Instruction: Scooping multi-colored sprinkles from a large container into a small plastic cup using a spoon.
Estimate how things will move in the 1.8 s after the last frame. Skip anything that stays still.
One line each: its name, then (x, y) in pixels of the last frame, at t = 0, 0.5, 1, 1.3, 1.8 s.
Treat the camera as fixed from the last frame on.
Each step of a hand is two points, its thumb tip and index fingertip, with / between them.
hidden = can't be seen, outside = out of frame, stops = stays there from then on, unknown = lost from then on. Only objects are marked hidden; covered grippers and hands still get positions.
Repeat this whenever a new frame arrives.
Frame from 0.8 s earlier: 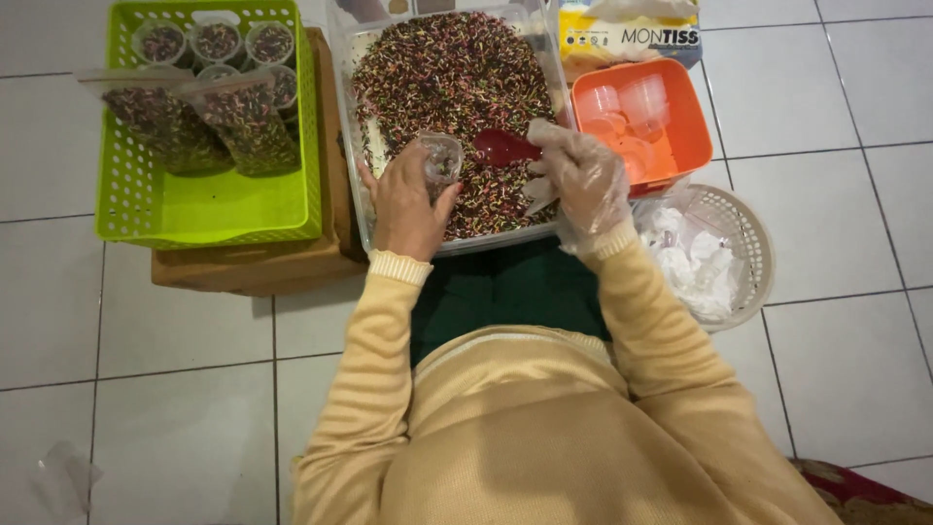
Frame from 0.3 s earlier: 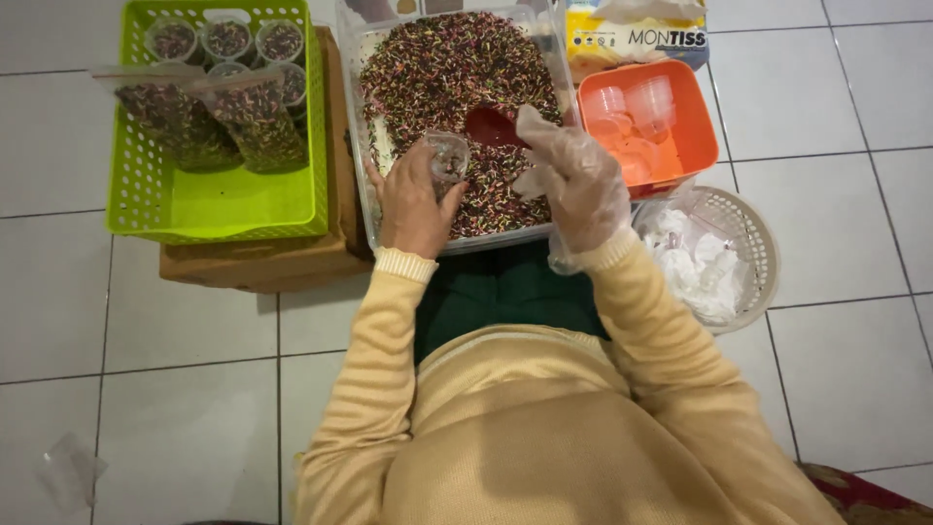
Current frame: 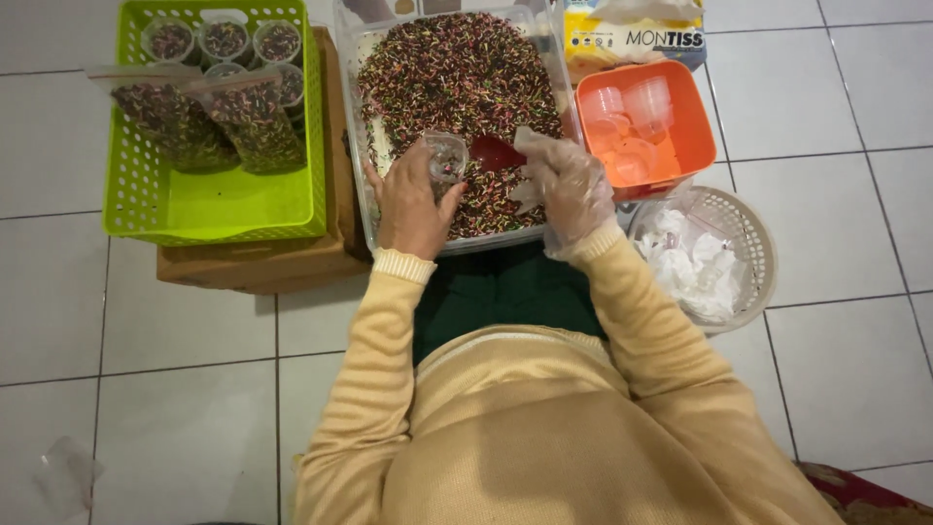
dark red plastic spoon: (497, 153) (481, 136) (503, 153) (505, 153) (496, 122)
right hand: (534, 158)/(516, 150) (527, 148)/(510, 135) (530, 160)/(521, 148) (549, 145)/(534, 137) (539, 133)/(523, 130)

